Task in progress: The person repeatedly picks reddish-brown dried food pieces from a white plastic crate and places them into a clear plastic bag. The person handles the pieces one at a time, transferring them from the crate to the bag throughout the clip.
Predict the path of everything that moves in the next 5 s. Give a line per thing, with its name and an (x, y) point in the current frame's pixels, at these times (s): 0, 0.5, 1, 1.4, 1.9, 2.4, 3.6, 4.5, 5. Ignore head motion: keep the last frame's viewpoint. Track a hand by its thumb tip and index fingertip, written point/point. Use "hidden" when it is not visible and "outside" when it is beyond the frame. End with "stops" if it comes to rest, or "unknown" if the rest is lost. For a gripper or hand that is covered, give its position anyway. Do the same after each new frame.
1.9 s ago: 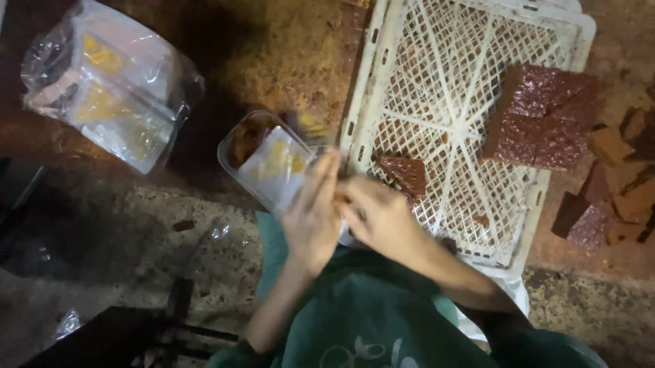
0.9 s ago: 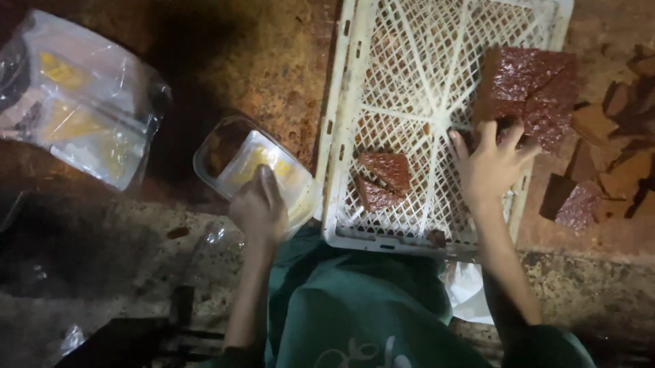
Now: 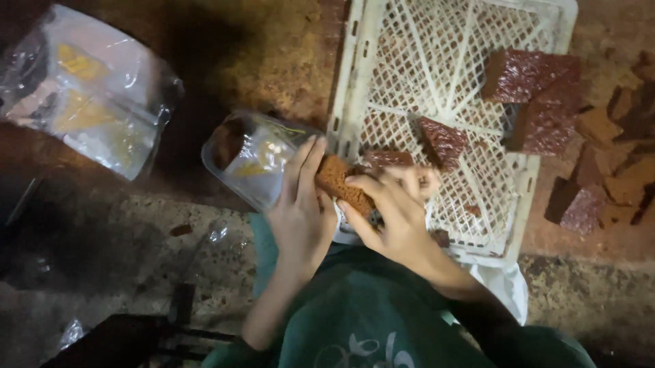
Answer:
reddish-brown cake wedge: (344, 185) (370, 152) hidden hidden hidden hidden hidden hidden hidden
reddish-brown cake wedge: (442, 141) (442, 141) (442, 141) (444, 127) (365, 171) (331, 170) hidden hidden hidden
reddish-brown cake wedge: (507, 71) (507, 71) (507, 71) (507, 71) (507, 71) (507, 71) (514, 70) (329, 189) (414, 160)
reddish-brown cake wedge: (525, 83) (525, 83) (525, 83) (525, 83) (525, 83) (525, 83) (535, 72) (431, 167) (431, 167)
clear bag with yellow label: (287, 148) (381, 170) hidden hidden hidden hidden hidden hidden hidden
clear bag with yellow label: hidden (276, 174) (272, 168) (273, 169) (269, 169) (301, 123) hidden hidden hidden
clear bag with yellow label: hidden hidden hidden hidden hidden (268, 176) (273, 167) (284, 134) (421, 160)
left hand: (317, 183)/(325, 147) (400, 234)/(432, 215) (306, 197)/(297, 185) (304, 185)/(283, 190) (293, 190)/(302, 170) (345, 177)/(351, 156) (282, 189)/(280, 171) (299, 179)/(316, 141) (379, 224)/(401, 203)
right hand: (350, 205)/(353, 179) (405, 190)/(404, 141) (507, 93)/(616, 43) (423, 139)/(446, 112) (387, 183)/(400, 163) (352, 194)/(350, 180) (496, 82)/(519, 78) (346, 209)/(334, 192) (472, 119)/(461, 119)

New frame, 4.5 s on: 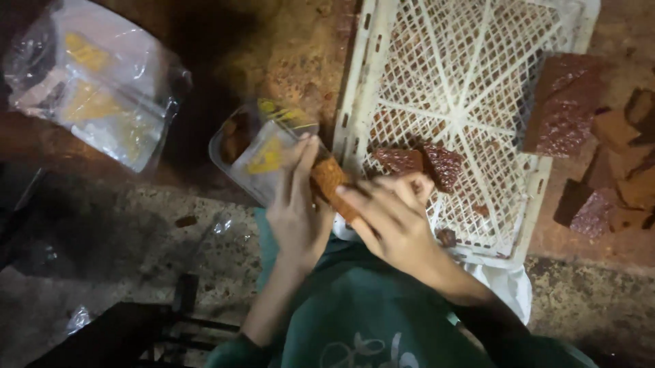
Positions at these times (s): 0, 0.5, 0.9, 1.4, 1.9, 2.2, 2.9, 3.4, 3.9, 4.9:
reddish-brown cake wedge: (334, 188) (420, 159) hidden hidden hidden hidden hidden hidden hidden hidden
reddish-brown cake wedge: (443, 164) (443, 164) (443, 164) (406, 145) (319, 184) (310, 197) (298, 197) (380, 170) hidden hidden
reddish-brown cake wedge: (554, 136) (554, 136) (554, 136) (554, 136) (554, 136) (554, 136) (554, 136) (554, 136) (554, 136) (582, 130)
reddish-brown cake wedge: (563, 110) (563, 110) (563, 110) (563, 110) (563, 110) (563, 110) (563, 110) (563, 110) (563, 110) (576, 115)
clear bag with yellow label: (289, 133) (429, 160) hidden hidden hidden hidden hidden hidden hidden hidden
clear bag with yellow label: hidden (273, 175) (270, 172) (270, 166) (266, 152) (262, 154) (265, 148) (390, 177) hidden hidden
clear bag with yellow label: hidden hidden hidden hidden hidden hidden hidden (275, 171) (282, 160) (291, 160)
left hand: (303, 178)/(322, 140) (384, 224)/(408, 204) (313, 191)/(289, 207) (295, 174)/(282, 185) (279, 180)/(281, 174) (288, 180)/(294, 161) (283, 177)/(280, 150) (379, 241)/(403, 230) (310, 186)/(312, 171) (310, 188)/(307, 183)
right hand: (351, 209)/(340, 192) (482, 117)/(470, 118) (479, 157)/(515, 125) (413, 161)/(428, 139) (334, 199)/(331, 191) (328, 207)/(319, 202) (315, 211)/(303, 203) (428, 163)/(409, 150) (389, 202)/(375, 178) (548, 134)/(588, 110)

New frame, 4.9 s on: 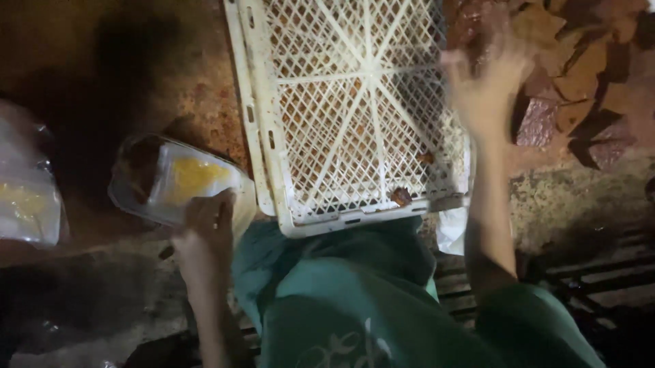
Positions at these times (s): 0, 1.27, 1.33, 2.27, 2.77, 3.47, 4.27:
reddish-brown cake wedge: (481, 51) (244, 217) (228, 218) hidden hidden hidden hidden
reddish-brown cake wedge: (483, 29) (370, 117) (370, 117) (370, 117) (308, 126) (240, 190) (266, 189)
clear bag with yellow label: (200, 179) (188, 186) (182, 183) hidden hidden hidden hidden
clear bag with yellow label: hidden hidden hidden (186, 194) (194, 184) (160, 135) (183, 137)
left hand: (232, 201)/(229, 196) (237, 217)/(237, 171) (233, 213)/(231, 168) (233, 203)/(225, 216) (203, 201)/(204, 207) (235, 181)/(211, 140) (249, 164)/(223, 129)
right hand: (466, 58)/(501, 15) (278, 235)/(272, 198) (269, 230)/(259, 190) (454, 55)/(458, 42) (315, 147)/(325, 115) (265, 211)/(250, 212) (308, 210)/(291, 204)

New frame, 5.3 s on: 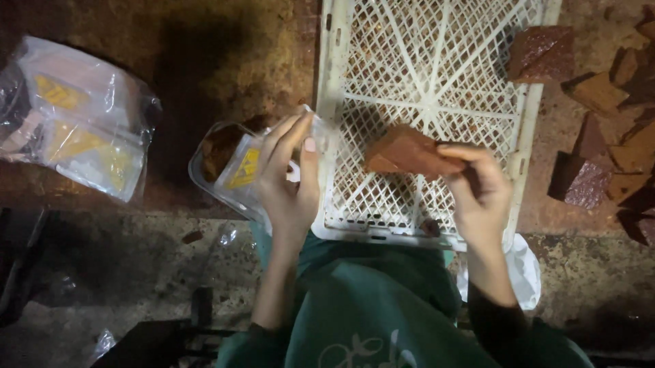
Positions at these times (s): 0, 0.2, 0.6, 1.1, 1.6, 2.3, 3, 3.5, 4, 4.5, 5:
reddish-brown cake wedge: (409, 153) (411, 150) (379, 171) (366, 139) (368, 187) hidden hidden hidden hidden hidden hidden
reddish-brown cake wedge: (550, 63) (550, 63) (550, 63) (550, 63) (550, 63) (551, 59) (417, 116) (307, 194) (387, 152) hidden hidden
reddish-brown cake wedge: (534, 44) (534, 44) (534, 44) (534, 44) (534, 44) (544, 46) (410, 144) (410, 144) (405, 135) (401, 128) (407, 145)
clear bag with yellow label: (292, 138) (284, 132) (315, 139) (363, 135) (380, 191) hidden hidden hidden hidden hidden hidden
clear bag with yellow label: (246, 174) (246, 174) (246, 174) (246, 174) (246, 174) (275, 177) (262, 172) (242, 163) (392, 168) hidden hidden
left hand: (308, 146)/(313, 120) (299, 143)/(309, 124) (346, 150)/(351, 130) (387, 171)/(412, 154) (443, 242)/(480, 232) (308, 195)/(287, 191) (271, 192)/(269, 182) (286, 196)/(287, 155) (356, 225)/(371, 205) (297, 191)/(290, 184) (272, 188)/(259, 179)
right hand: (443, 171)/(439, 155) (406, 168)/(425, 152) (385, 197)/(408, 173) (395, 170)/(396, 159) (411, 170)/(418, 137) (490, 66)/(526, 52) (425, 126)/(437, 123) (319, 221)/(311, 196) (444, 159)/(416, 130) (390, 147)/(413, 112) (394, 162)/(412, 144)

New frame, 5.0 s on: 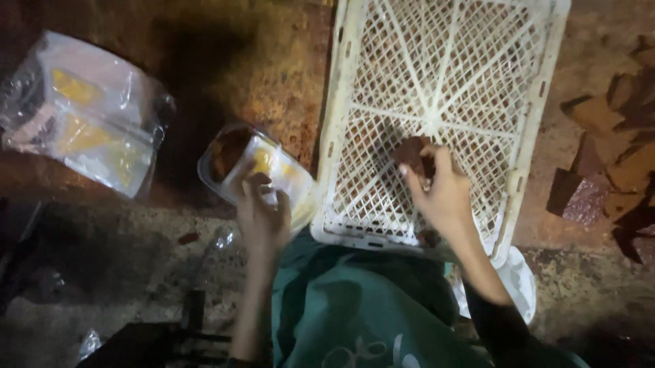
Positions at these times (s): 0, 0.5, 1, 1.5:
reddish-brown cake wedge: (414, 156) (357, 171) (311, 209) (417, 185)
clear bag with yellow label: (271, 172) (270, 180) (254, 174) (430, 197)
left hand: (280, 192)/(268, 182) (273, 193)/(266, 178) (288, 205)/(296, 166) (324, 253)/(341, 243)
right hand: (402, 172)/(419, 155) (385, 188)/(383, 164) (333, 227)/(320, 214) (461, 183)/(443, 154)

